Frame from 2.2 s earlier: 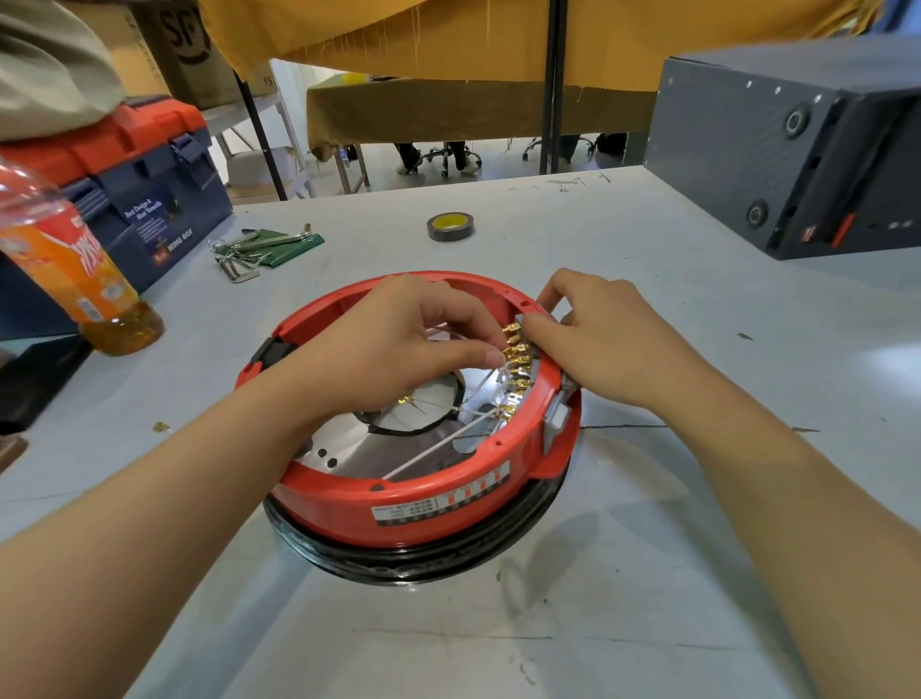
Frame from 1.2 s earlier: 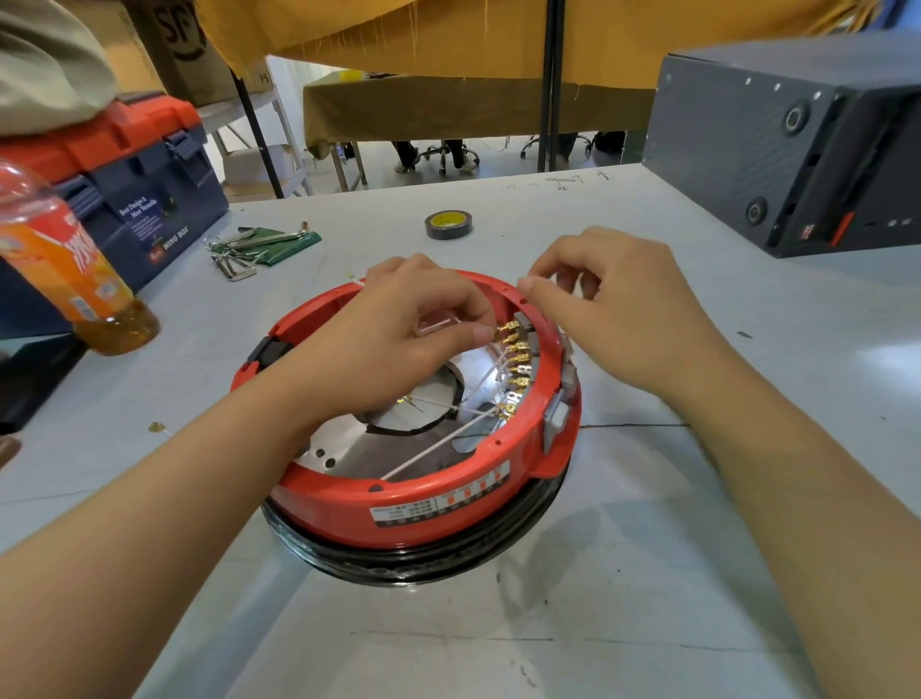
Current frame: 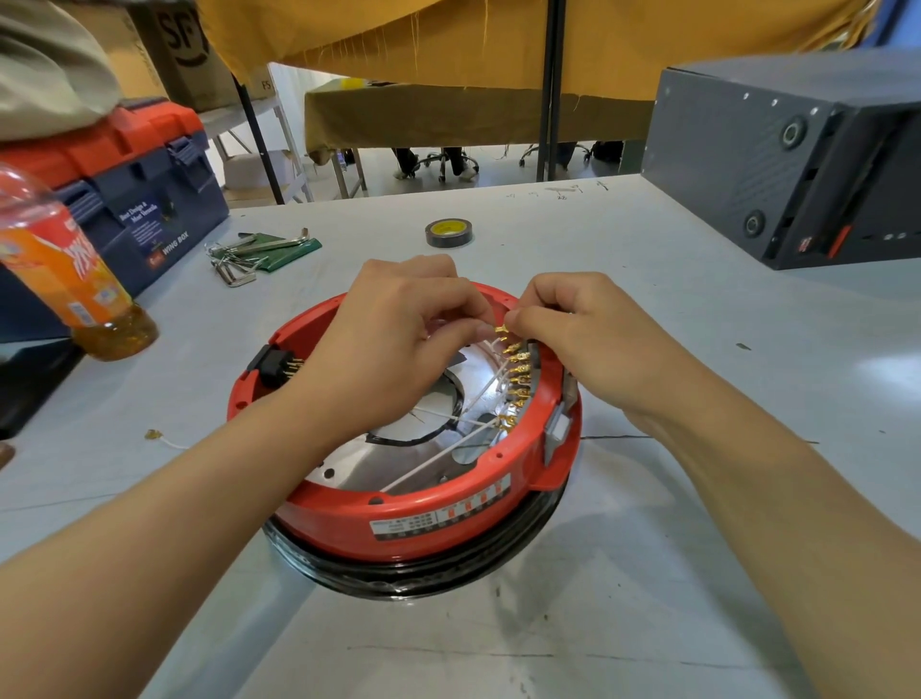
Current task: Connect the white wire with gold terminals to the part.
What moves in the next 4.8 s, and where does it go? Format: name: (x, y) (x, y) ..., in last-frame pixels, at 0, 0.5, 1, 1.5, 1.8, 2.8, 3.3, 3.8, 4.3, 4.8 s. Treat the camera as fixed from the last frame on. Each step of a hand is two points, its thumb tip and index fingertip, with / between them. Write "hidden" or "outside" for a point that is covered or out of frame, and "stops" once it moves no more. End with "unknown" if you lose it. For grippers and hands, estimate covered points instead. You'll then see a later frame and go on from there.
white wire with gold terminals: (475, 329) (461, 332) (474, 353) (475, 367) (475, 365) (476, 359) (478, 360) (480, 362) (476, 358) (466, 355)
left hand: (485, 320)/(488, 326) (496, 340)/(502, 328) (499, 361)/(502, 361) (506, 378)/(506, 380) (511, 380)/(511, 382) (510, 376)/(513, 380) (513, 379)/(512, 381) (509, 377)/(521, 377) (503, 371)/(517, 377) (506, 369)/(519, 374)
right hand: (504, 312)/(521, 343) (510, 313)/(523, 349) (513, 295)/(530, 292) (517, 307)/(535, 330) (516, 307)/(535, 331) (519, 307)/(534, 330) (519, 305)/(535, 331) (519, 307)/(535, 330) (511, 304)/(536, 323) (512, 301)/(535, 321)

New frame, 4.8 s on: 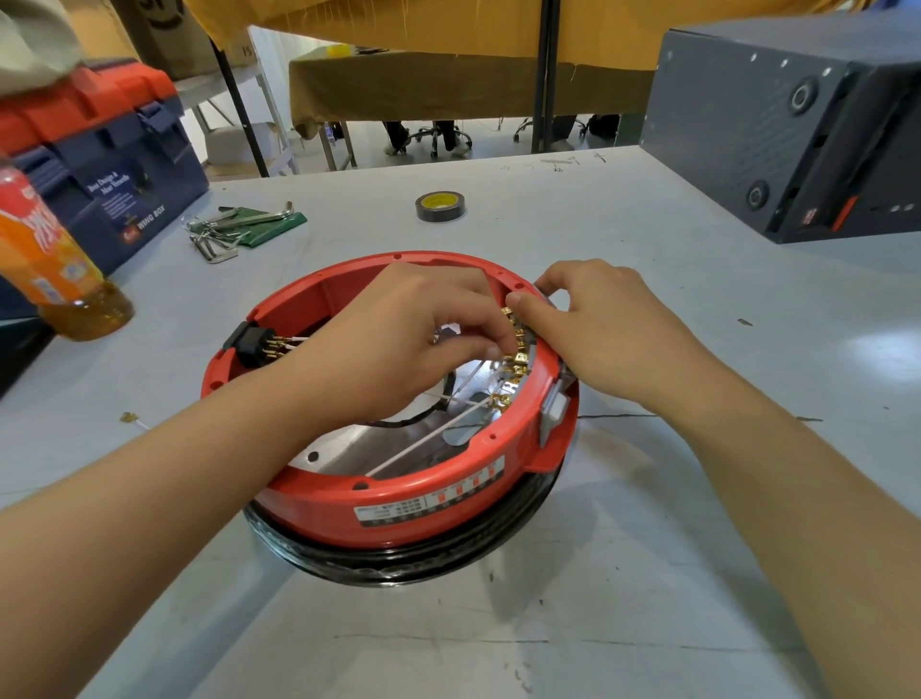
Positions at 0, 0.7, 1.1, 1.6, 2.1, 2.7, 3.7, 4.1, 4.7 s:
round red and black cooker base: (397, 417) (402, 417) (414, 401) (423, 396) (422, 396) (422, 396) (395, 409) stops
white wire with gold terminals: (458, 331) (430, 313) (419, 307) (419, 307) (419, 307) (419, 307) hidden hidden hidden
white wire with gold terminals: (142, 424) (142, 424) (141, 424) (139, 424) (105, 386) (190, 310) (375, 322) (392, 320) (404, 330)
left hand: (500, 346)/(513, 350) (485, 331)/(501, 326) (251, 305)/(282, 290) (187, 426)/(195, 418) (154, 331)/(166, 336) (224, 318)/(235, 284) (367, 325)/(397, 322) (411, 322)/(430, 312) (430, 326)/(441, 321)
right hand: (507, 274)/(531, 296) (511, 276)/(533, 297) (515, 279)/(528, 304) (513, 288)/(522, 318) (512, 287)/(517, 310) (513, 275)/(526, 270) (439, 320)/(425, 307) (435, 312)/(428, 303) (490, 288)/(528, 271)

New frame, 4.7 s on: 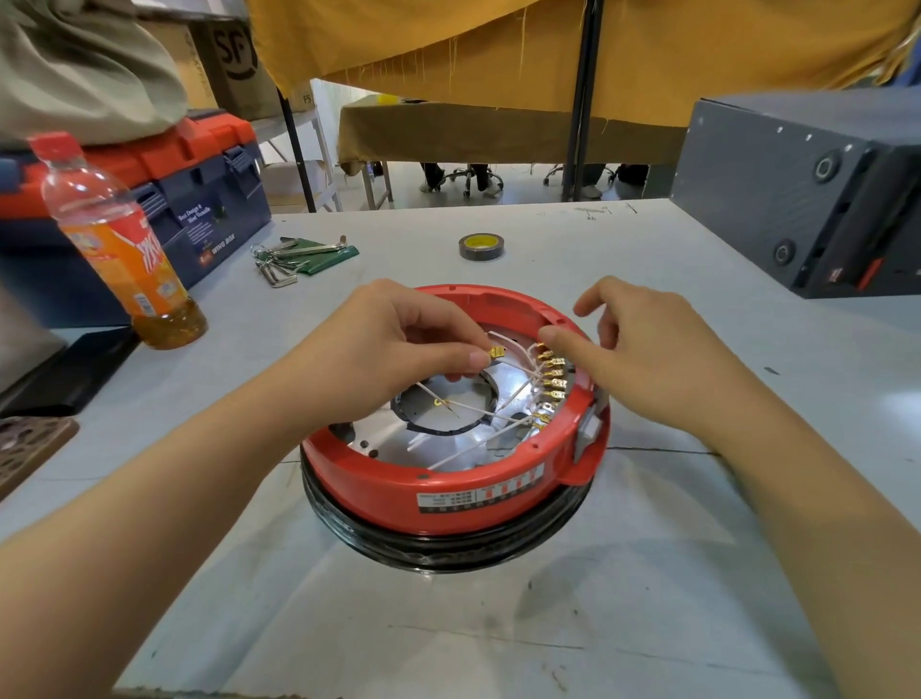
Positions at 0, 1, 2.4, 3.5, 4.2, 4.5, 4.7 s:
white wire with gold terminals: (478, 356) (509, 388) (508, 395) (496, 380) (492, 378) stops
left hand: (487, 355)/(496, 351) (529, 382)/(534, 384) (528, 384)/(532, 392) (533, 384)/(537, 392) (537, 382)/(540, 389) (537, 381)/(542, 389) (535, 373)/(541, 377)
right hand: (538, 325)/(569, 312) (539, 330)/(543, 313) (539, 328)/(543, 311) (542, 327)/(543, 341) (546, 307)/(555, 345) (547, 313)/(561, 349) (543, 321)/(551, 327)

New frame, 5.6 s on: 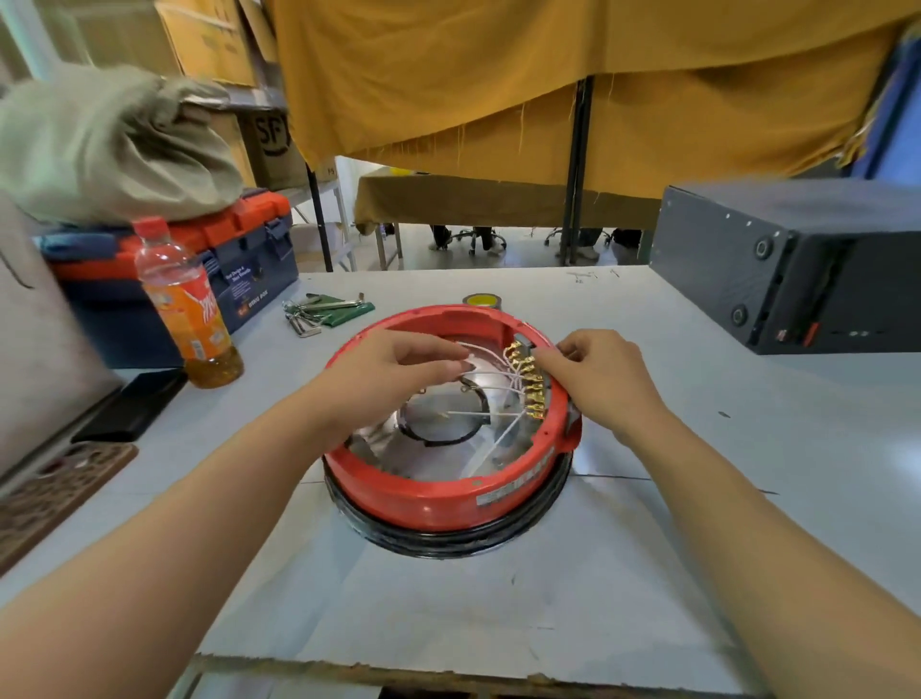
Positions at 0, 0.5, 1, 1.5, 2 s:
round red and black cooker base: (449, 428) (489, 320) (475, 340) (448, 417) (489, 419)
left hand: (463, 364)/(478, 354) (437, 252)/(459, 260) (395, 283)/(431, 366) (384, 360)/(398, 418) (395, 373)/(416, 410)
right hand: (532, 343)/(552, 366) (496, 279)/(509, 229) (461, 379)/(432, 289) (467, 424)/(465, 353) (589, 386)/(590, 388)

